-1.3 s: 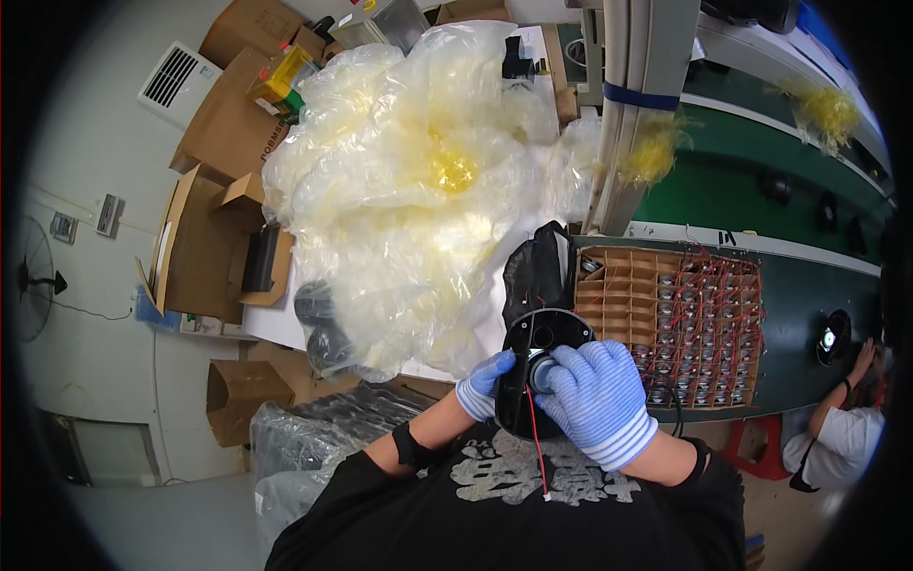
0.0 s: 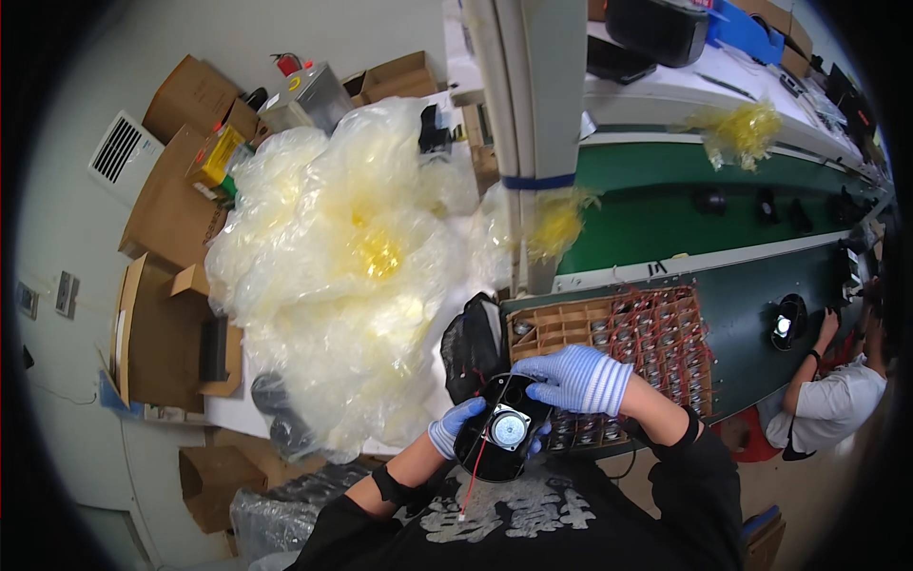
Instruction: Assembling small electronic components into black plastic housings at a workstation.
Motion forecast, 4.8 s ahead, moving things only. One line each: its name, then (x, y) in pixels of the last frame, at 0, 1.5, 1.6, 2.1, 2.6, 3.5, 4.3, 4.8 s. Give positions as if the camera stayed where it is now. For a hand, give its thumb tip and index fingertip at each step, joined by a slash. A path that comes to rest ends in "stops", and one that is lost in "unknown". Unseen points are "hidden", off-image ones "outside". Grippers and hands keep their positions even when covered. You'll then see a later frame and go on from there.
black housing half with fitted speaker: (504, 427) (699, 222) stops
black housing half with grille: hidden hidden hidden hidden hidden (388, 431) (339, 423) (294, 367)
plain black housing half: hidden hidden hidden hidden hidden (373, 432) (323, 424) (279, 370)
clear plastic bag: (325, 400) (324, 402) (319, 409) (319, 405) (324, 407) (325, 407) (345, 368) (379, 335)
left hand: (479, 395)/(539, 409) (344, 365)/(344, 371) (321, 369)/(316, 373) (315, 371)/(303, 377) (286, 396)/(283, 390) (385, 403)/(377, 402) (319, 398)/(332, 390) (241, 373)/(250, 352)
right hand: (534, 391)/(520, 376) (701, 231)/(692, 234) (693, 228)/(689, 221) (675, 240)/(671, 240) (673, 252)/(670, 248) (577, 344)/(567, 321) (397, 293)/(398, 292) (454, 262)/(451, 255)

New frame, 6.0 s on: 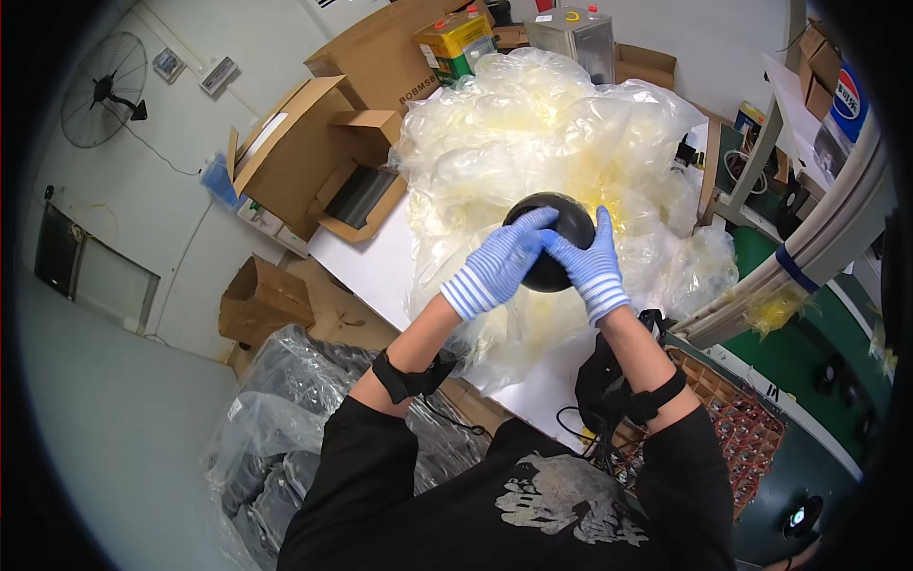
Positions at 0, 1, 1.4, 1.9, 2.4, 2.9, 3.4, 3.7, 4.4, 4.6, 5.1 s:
black housing half with grille: (553, 243) (659, 318) (657, 332) (724, 341) (658, 382) (639, 399) (632, 434) (616, 459) (622, 436) (616, 444) (625, 450)
plain black housing half: (541, 237) (639, 308) (638, 320) (707, 328) (637, 378) (611, 390) (607, 443) (587, 464) (588, 439) (581, 450) (585, 458)
clear plastic bag: (492, 331) (505, 310) (503, 315) (501, 309) (504, 294) stops
small dark plastic part: hidden (463, 297) (461, 299) (444, 300) (461, 308) stops
strip of clear tape: hidden hidden hidden hidden (628, 393) (579, 397) hidden hidden hidden hidden (642, 428)
left hand: (536, 237)/(544, 214) (453, 336)/(436, 298) (511, 346)/(502, 291) (493, 324)/(495, 301) (582, 406)/(598, 356) (562, 407)/(596, 354) (608, 455)/(635, 409) (619, 467)/(643, 428) (616, 398)/(625, 377) (619, 412)/(631, 398) (615, 421)/(625, 404)
right hand: (534, 245)/(593, 212) (663, 344)/(718, 271) (679, 342)/(695, 305) (750, 357)/(739, 327) (704, 389)/(672, 357) (666, 435)/(640, 381) (659, 404)/(628, 382) (642, 404)/(615, 400) (609, 459)/(621, 444) (613, 459)/(611, 449) (674, 411)/(657, 421)

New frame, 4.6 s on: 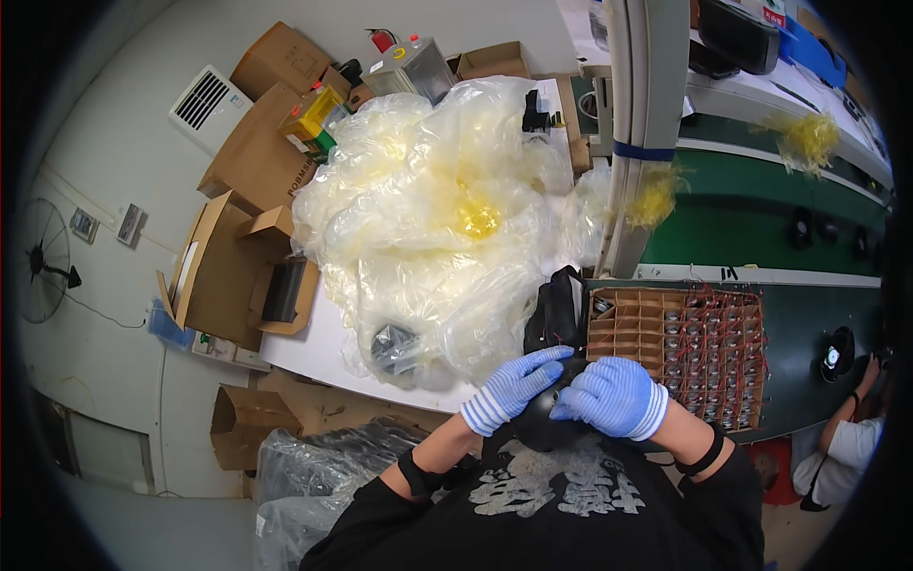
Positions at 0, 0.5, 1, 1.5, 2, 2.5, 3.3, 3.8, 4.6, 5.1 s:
black housing half with grille: (568, 397) (584, 397) (587, 406) (592, 417) (586, 421) (579, 426) (665, 334) (764, 298) (730, 351) (730, 351)
plain black housing half: (536, 417) (552, 414) (560, 409) (563, 418) (552, 430) (540, 443) (553, 385) (569, 364) (545, 380) (393, 314)
strip of clear tape: hidden (587, 372) (605, 380) (675, 253) (659, 197) (657, 204) hidden hidden hidden hidden
left hand: (555, 367)/(566, 351) (554, 377)/(564, 359) (573, 381)/(586, 370) (579, 392)/(595, 381) unknown
right hand: (568, 410)/(562, 403) (604, 341)/(597, 358) (628, 335)/(611, 354) (694, 234)/(687, 246) (683, 200)/(671, 194) (598, 428)/(568, 342) (683, 360)/(657, 308) (774, 311)/(760, 291) (626, 387)/(629, 365) (679, 240)/(686, 240)

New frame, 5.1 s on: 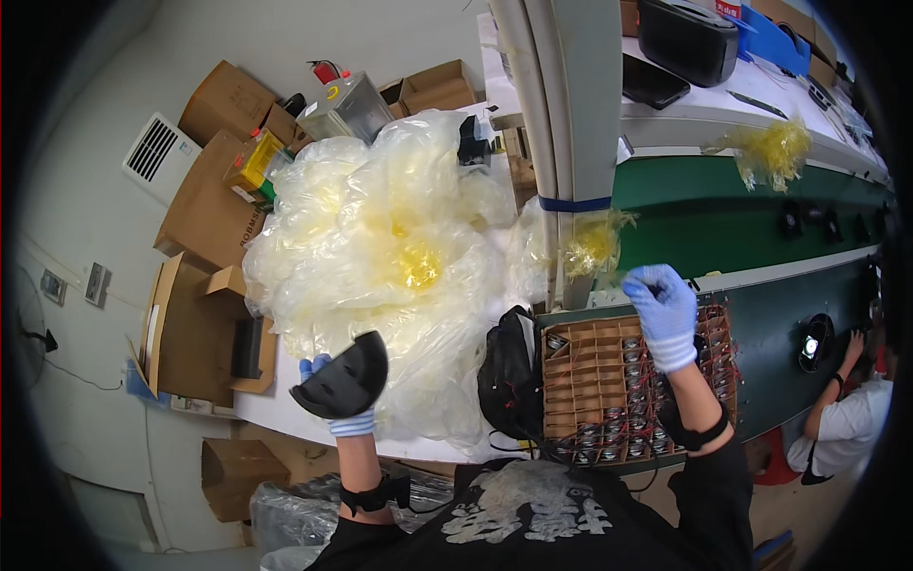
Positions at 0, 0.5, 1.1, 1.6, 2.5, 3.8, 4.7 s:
black housing half with grille: (693, 373) (693, 373) (693, 373) (693, 373) (677, 378) (477, 464) (473, 471)
plain black housing half: (344, 380) (438, 410) (673, 418) (708, 203) (738, 274) stops
left hand: (315, 379)/(317, 359) (355, 372)/(390, 397) (556, 456)/(561, 408) (517, 395)/(520, 374) (528, 456)/(538, 434) (439, 432)/(503, 422) (437, 437)/(500, 431)
right hand: (624, 284)/(632, 281) (625, 246)/(676, 217) (611, 379)/(605, 372) (712, 235)/(707, 236) (680, 370)/(682, 358) (590, 426)/(588, 419) (617, 423)/(616, 404)

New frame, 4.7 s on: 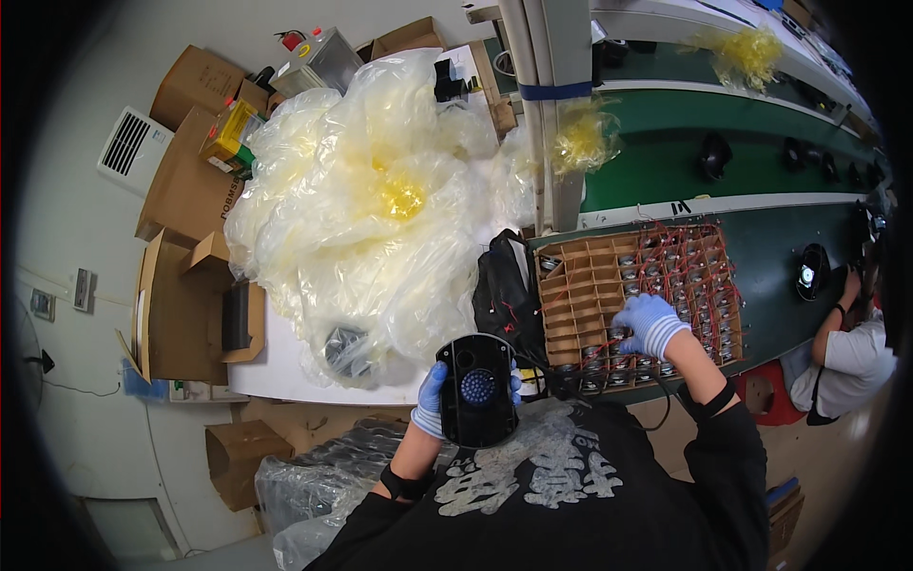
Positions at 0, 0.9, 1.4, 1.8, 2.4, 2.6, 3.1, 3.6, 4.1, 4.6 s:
black housing half with grille: (478, 390) (490, 386) (493, 386) (493, 386) (473, 372) (469, 375) (501, 387) (510, 392) (507, 389) (502, 383)
small speaker with red wire: hidden hidden (625, 320) (640, 300) (554, 499) (553, 497) (515, 452) (506, 399) (510, 387) (504, 380)
left hand: (435, 362)/(501, 353) (445, 360)/(510, 357) (450, 358)/(513, 355) (453, 354)/(512, 350) (441, 339)/(504, 329) (441, 341)/(505, 328) (479, 341)/(525, 330) (476, 346)/(525, 338) (470, 352)/(516, 339) (466, 346)/(514, 336)
right hand: (623, 345)/(619, 326) (664, 265)/(665, 257) (623, 345)/(617, 312) (628, 319)/(629, 285) (575, 498)/(532, 462) (578, 496)/(543, 463) (548, 430)/(539, 399) (540, 408)/(529, 389) (531, 404)/(521, 388) (524, 399)/(516, 382)

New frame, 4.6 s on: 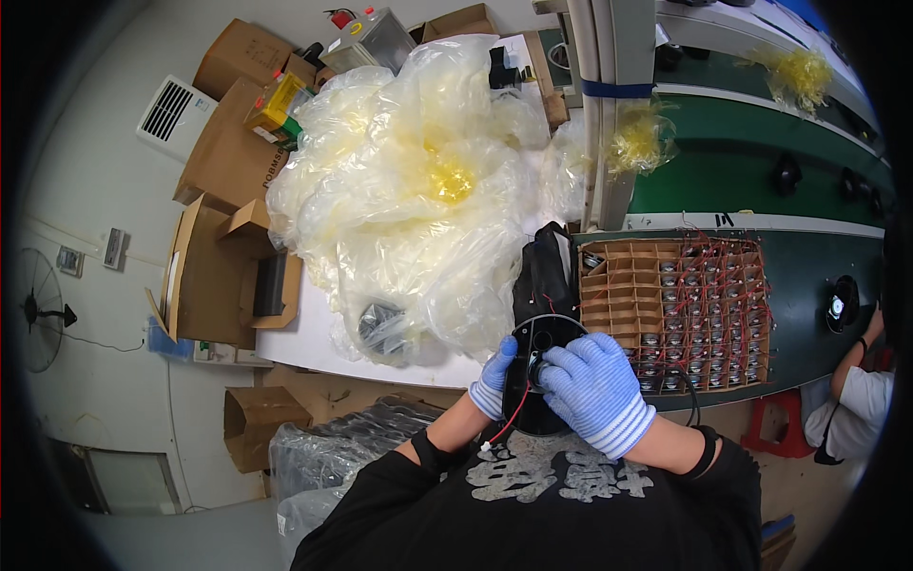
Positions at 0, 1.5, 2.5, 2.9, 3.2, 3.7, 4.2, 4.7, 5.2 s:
black housing half with grille: (545, 374) (736, 196) (726, 167) stops
small speaker with red wire: (546, 371) (730, 211) (727, 165) hidden hidden hidden hidden hidden hidden
clear plastic bag: (425, 294) (425, 294) (425, 294) (423, 319) (408, 331) (411, 322) (410, 329) (379, 311) (379, 311)
small dark plastic part: (382, 327) (382, 327) (382, 327) (382, 327) (413, 318) (469, 300) (528, 280) (532, 257) (523, 285)
left hand: (503, 334)/(551, 330) (457, 284)/(459, 277) (513, 307)/(508, 296) (459, 320)/(456, 321) (384, 327)/(375, 324) (392, 304)/(375, 293) (368, 287)/(360, 273) (323, 335)/(304, 337) (326, 300)/(283, 283)
right hand: (555, 394)/(550, 375) (747, 237)/(745, 233) (673, 228)/(670, 222) (508, 315)/(482, 296) (505, 304)/(491, 298) (523, 332)/(516, 317) (421, 349)/(407, 327) (459, 299)/(453, 274) (404, 355)/(381, 331)

